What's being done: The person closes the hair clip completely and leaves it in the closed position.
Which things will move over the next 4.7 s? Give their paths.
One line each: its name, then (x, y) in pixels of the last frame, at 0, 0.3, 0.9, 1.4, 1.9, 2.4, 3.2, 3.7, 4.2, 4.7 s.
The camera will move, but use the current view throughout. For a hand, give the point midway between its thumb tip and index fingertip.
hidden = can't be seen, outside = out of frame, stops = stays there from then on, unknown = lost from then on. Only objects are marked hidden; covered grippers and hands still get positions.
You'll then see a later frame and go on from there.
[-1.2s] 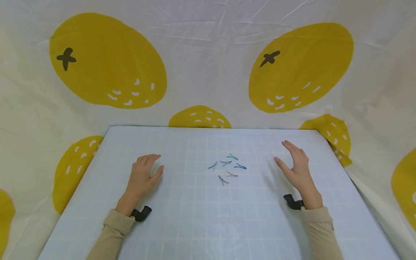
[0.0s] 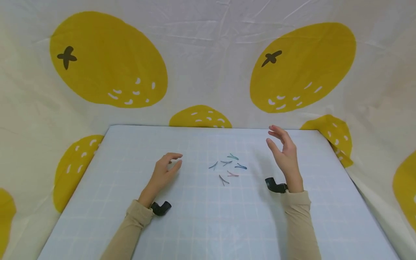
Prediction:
left hand: (180, 160) (188, 158) (201, 156) (206, 157) (210, 165) (213, 168) stops
right hand: (270, 133) (267, 133) (250, 136) (230, 145) (216, 159) (216, 164) stops

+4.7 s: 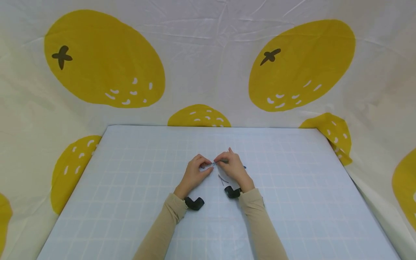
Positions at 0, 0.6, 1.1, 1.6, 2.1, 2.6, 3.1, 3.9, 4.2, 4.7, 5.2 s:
left hand: (211, 167) (209, 163) (207, 160) (206, 158) (205, 158) (206, 158) (208, 161) stops

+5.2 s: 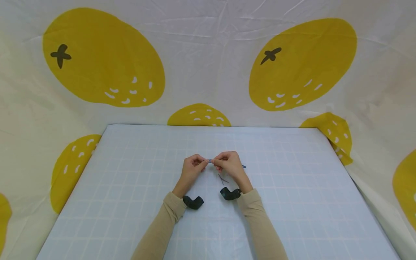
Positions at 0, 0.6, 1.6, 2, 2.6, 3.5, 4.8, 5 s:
blue snap hair clip: (210, 161) (210, 161) (210, 162) (210, 161) (210, 161) (207, 158) (197, 157) (194, 159)
left hand: (207, 163) (206, 163) (206, 164) (206, 164) (206, 162) (204, 159) (190, 157) (188, 159)
right hand: (212, 162) (212, 163) (212, 164) (212, 164) (211, 162) (210, 159) (199, 157) (198, 160)

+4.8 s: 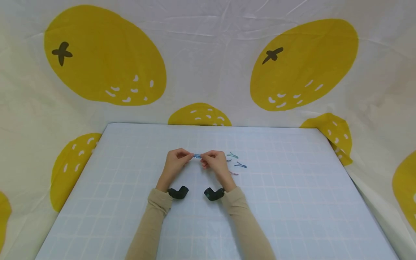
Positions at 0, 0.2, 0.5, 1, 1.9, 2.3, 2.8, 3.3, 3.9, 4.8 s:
left hand: (191, 156) (189, 159) (188, 159) (188, 161) (188, 162) (188, 161) (187, 158) (191, 154) (208, 159) (223, 161)
right hand: (200, 157) (198, 159) (198, 161) (199, 163) (198, 163) (198, 162) (199, 159) (203, 153) (219, 149) (233, 154)

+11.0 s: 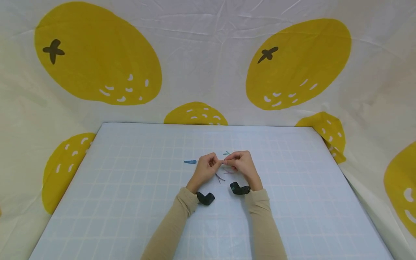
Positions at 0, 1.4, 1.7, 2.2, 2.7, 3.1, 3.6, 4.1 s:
light blue snap hair clip: (222, 161) (223, 159) (223, 158) (223, 157) (222, 157) (218, 157) (211, 160) (201, 164)
left hand: (219, 164) (220, 161) (219, 160) (219, 160) (218, 159) (214, 161) (206, 163) (196, 166)
right hand: (225, 162) (225, 158) (226, 157) (225, 157) (225, 156) (221, 157) (214, 160) (204, 162)

